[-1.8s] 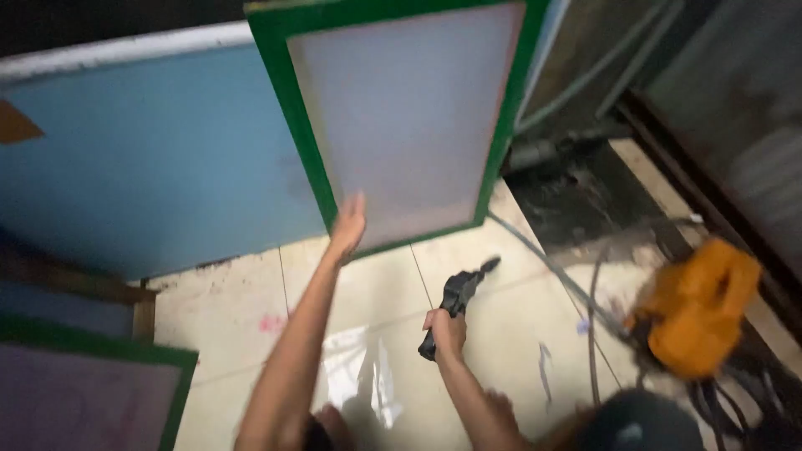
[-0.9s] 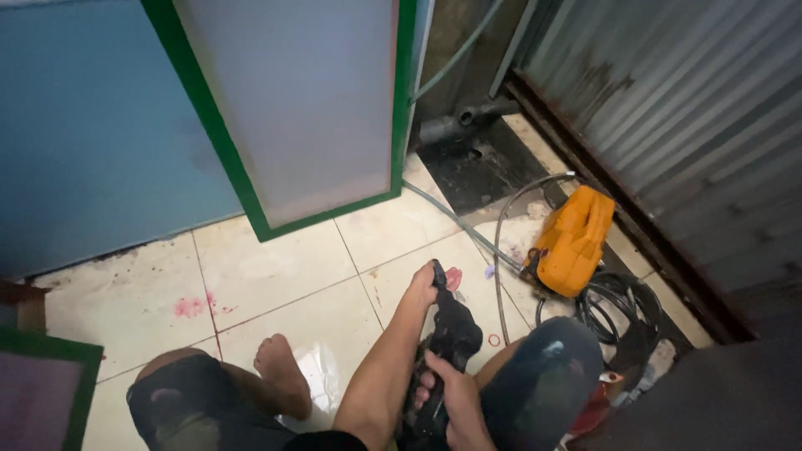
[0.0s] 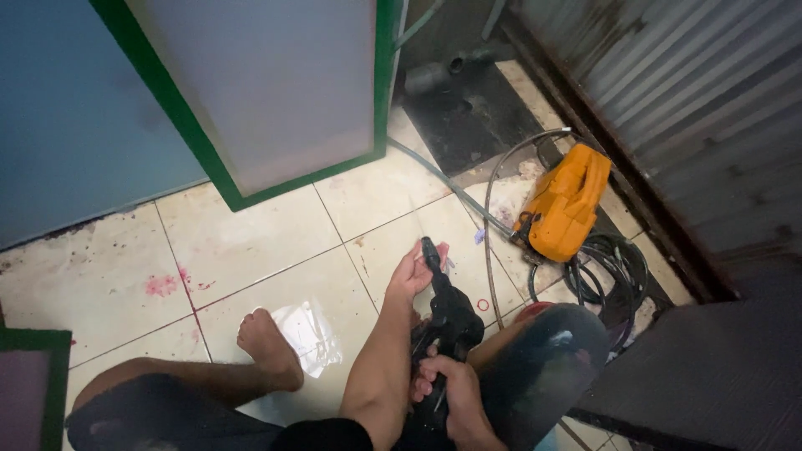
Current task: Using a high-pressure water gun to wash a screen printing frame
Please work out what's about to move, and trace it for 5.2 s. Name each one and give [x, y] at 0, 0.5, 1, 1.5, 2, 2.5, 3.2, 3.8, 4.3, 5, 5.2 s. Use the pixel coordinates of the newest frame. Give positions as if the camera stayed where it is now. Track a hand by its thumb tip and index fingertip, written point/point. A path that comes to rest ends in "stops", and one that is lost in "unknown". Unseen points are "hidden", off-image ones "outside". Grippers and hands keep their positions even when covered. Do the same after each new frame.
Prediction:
black pressure washer spray gun: [452, 318] [410, 299] [393, 301] [411, 299] [409, 316] [412, 320] [451, 320] [506, 290] [490, 299] [502, 295] [499, 294]
left hand: [420, 240]/[441, 245] [423, 215]/[404, 229] [398, 221]/[390, 225] [417, 212]/[425, 234] [418, 224]/[416, 237] [404, 215]/[414, 234] [417, 230]/[429, 248] [450, 211]/[475, 233] [450, 207]/[463, 212] [458, 203]/[477, 208] [459, 201]/[487, 215]
right hand: [423, 364]/[427, 358] [387, 330]/[388, 348] [387, 353]/[383, 358] [393, 351]/[399, 350] [384, 371]/[390, 363] [386, 377]/[396, 375] [421, 364]/[425, 352] [488, 342]/[491, 331] [470, 353]/[473, 341] [484, 353]/[487, 342] [475, 351]/[481, 340]

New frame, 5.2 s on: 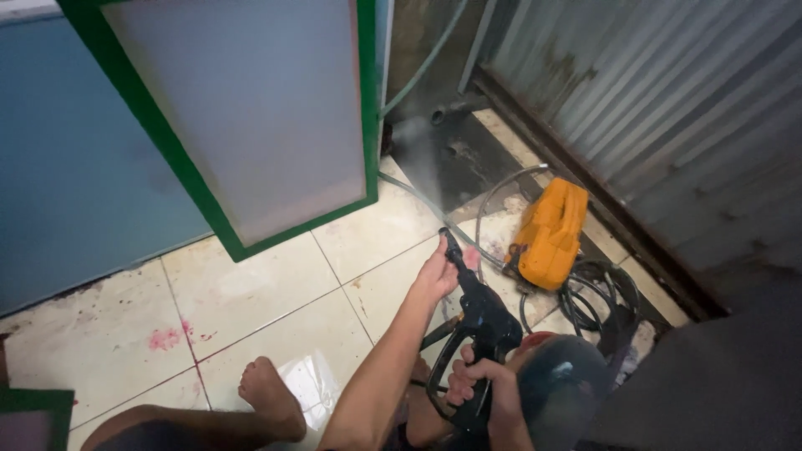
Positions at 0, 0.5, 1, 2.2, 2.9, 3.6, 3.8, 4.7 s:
black pressure washer spray gun: [487, 318] [459, 223] [416, 95] [309, 130] [219, 196] [278, 196] [303, 193] [373, 181]
left hand: [444, 234]/[471, 246] [453, 212]/[452, 206] [404, 129]/[392, 81] [316, 154]/[286, 110] [222, 198]/[195, 160] [313, 209]/[241, 168] [348, 203]/[277, 150] [386, 182]/[359, 146]
right hand: [467, 374]/[472, 362] [425, 255]/[436, 254] [400, 156]/[402, 149] [296, 206]/[293, 207] [238, 265]/[237, 277] [283, 254]/[274, 241] [300, 248]/[293, 235] [344, 236]/[349, 241]

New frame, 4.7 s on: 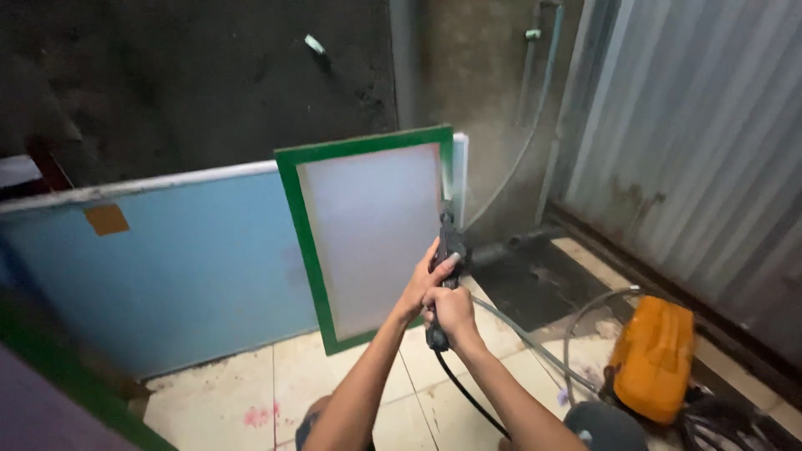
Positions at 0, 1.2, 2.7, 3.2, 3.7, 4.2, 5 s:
black pressure washer spray gun: [449, 257] [397, 279] [380, 309] [408, 305] [442, 303] [475, 310] [447, 323]
left hand: [458, 254]/[440, 236] [423, 271]/[385, 248] [406, 299]/[366, 285] [430, 293]/[396, 280] [465, 291]/[432, 277] [498, 299]/[471, 283] [466, 309]/[422, 303]
right hand: [423, 301]/[427, 305] [384, 332]/[385, 328] [371, 362]/[373, 354] [397, 354]/[396, 348] [429, 350]/[429, 345] [459, 353]/[462, 349] [445, 362]/[450, 357]

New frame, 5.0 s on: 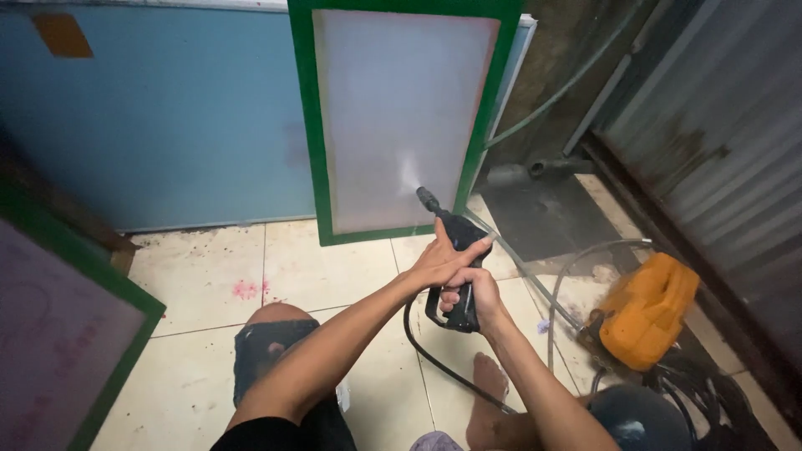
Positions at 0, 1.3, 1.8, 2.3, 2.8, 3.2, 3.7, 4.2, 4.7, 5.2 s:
black pressure washer spray gun: [464, 246] [467, 251] [444, 245] [420, 246] [376, 249] [349, 265] [378, 260] [423, 255] [435, 254] [443, 269]
left hand: [499, 239]/[440, 218] [485, 245]/[460, 227] [473, 239]/[432, 219] [454, 236]/[395, 216] [402, 238]/[355, 223] [378, 257]/[343, 238] [403, 260]/[385, 238] [453, 262]/[432, 226] [472, 261]/[440, 224] [472, 278]/[444, 243]
right hand: [449, 283]/[455, 278] [434, 284]/[440, 283] [426, 285]/[431, 282] [411, 286]/[419, 283] [369, 294]/[372, 287] [331, 314]/[334, 311] [354, 308]/[357, 309] [387, 291]/[391, 292] [400, 290]/[402, 293] [402, 303]/[403, 303]

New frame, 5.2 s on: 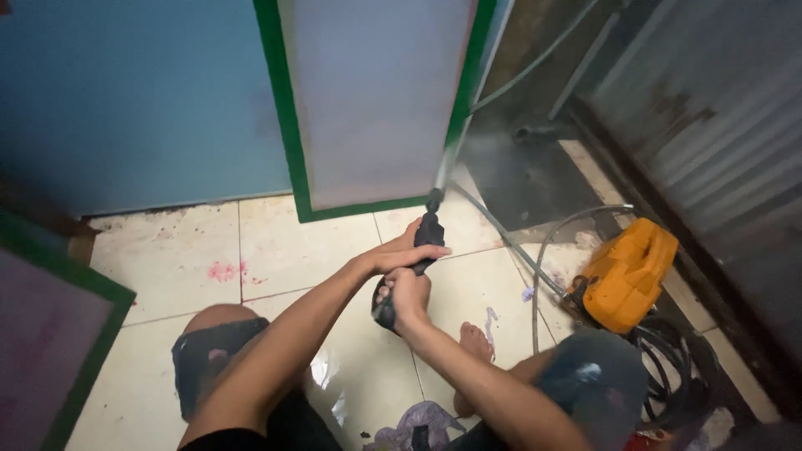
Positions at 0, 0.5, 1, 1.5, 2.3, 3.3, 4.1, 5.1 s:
black pressure washer spray gun: [426, 246] [410, 263] [376, 262] [367, 268] [383, 264] [439, 263] [421, 268] [400, 245]
left hand: [456, 254]/[426, 217] [445, 253]/[388, 235] [411, 246]/[353, 239] [392, 250]/[343, 249] [413, 253]/[366, 244] [474, 267]/[428, 241] [457, 263]/[403, 241] [436, 235]/[374, 219]
right hand: [385, 282]/[386, 281] [392, 303]/[397, 301] [369, 304]/[375, 296] [358, 306]/[361, 301] [368, 301]/[372, 297] [409, 298]/[412, 297] [401, 306]/[406, 303] [388, 288]/[394, 284]

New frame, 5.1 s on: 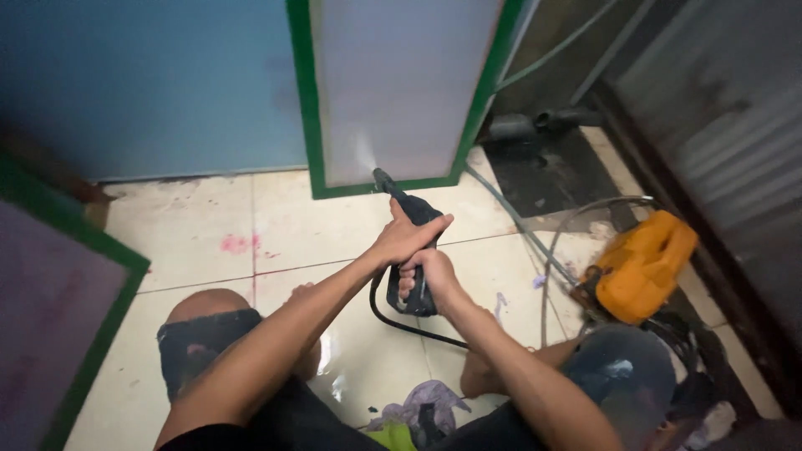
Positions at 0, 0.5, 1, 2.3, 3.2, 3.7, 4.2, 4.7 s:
black pressure washer spray gun: [420, 227] [472, 232] [492, 231] [382, 202] [448, 190] [499, 191] [522, 157] [499, 149]
left hand: [461, 219]/[393, 200] [514, 242]/[460, 199] [528, 244]/[475, 189] [402, 185]/[347, 170] [490, 170]/[440, 146] [534, 177]/[489, 147] [546, 182]/[510, 107] [528, 164]/[468, 98]
right hand: [404, 270]/[410, 266] [436, 276]/[439, 275] [457, 280]/[465, 284] [365, 260]/[369, 254] [409, 245]/[410, 243] [451, 236]/[454, 235] [480, 216]/[489, 220] [476, 218]/[484, 215]

